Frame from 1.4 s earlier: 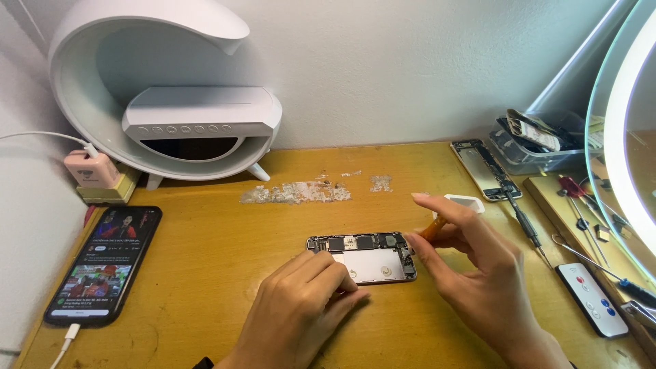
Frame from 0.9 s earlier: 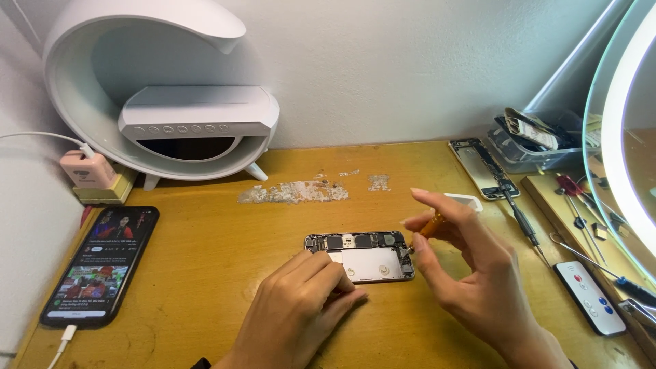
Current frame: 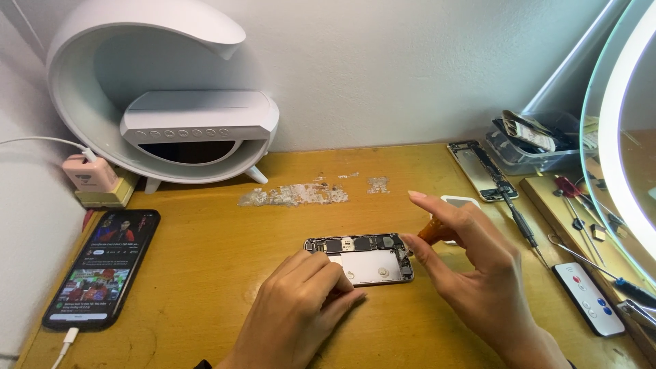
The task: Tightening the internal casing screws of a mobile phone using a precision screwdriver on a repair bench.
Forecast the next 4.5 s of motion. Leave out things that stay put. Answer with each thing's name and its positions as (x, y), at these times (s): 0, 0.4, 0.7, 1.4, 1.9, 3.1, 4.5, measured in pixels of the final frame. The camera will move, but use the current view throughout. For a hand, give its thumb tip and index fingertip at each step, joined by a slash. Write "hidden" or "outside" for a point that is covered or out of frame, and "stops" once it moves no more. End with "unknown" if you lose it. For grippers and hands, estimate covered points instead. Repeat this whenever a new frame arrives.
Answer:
orange precision screwdriver: (427, 234) (426, 233) (429, 232) (406, 255) (404, 257) (429, 225) (423, 218)
left hand: (363, 296)/(337, 295) (366, 294)/(338, 296) (368, 296)/(342, 295) (372, 302)/(346, 296) (374, 302)/(348, 297) (368, 290)/(345, 296) (366, 283)/(349, 283)
right hand: (407, 243)/(414, 194) (410, 242)/(421, 191) (414, 244)/(432, 186) (388, 268)/(411, 208) (383, 274)/(402, 214) (415, 234)/(434, 187) (404, 230)/(414, 182)

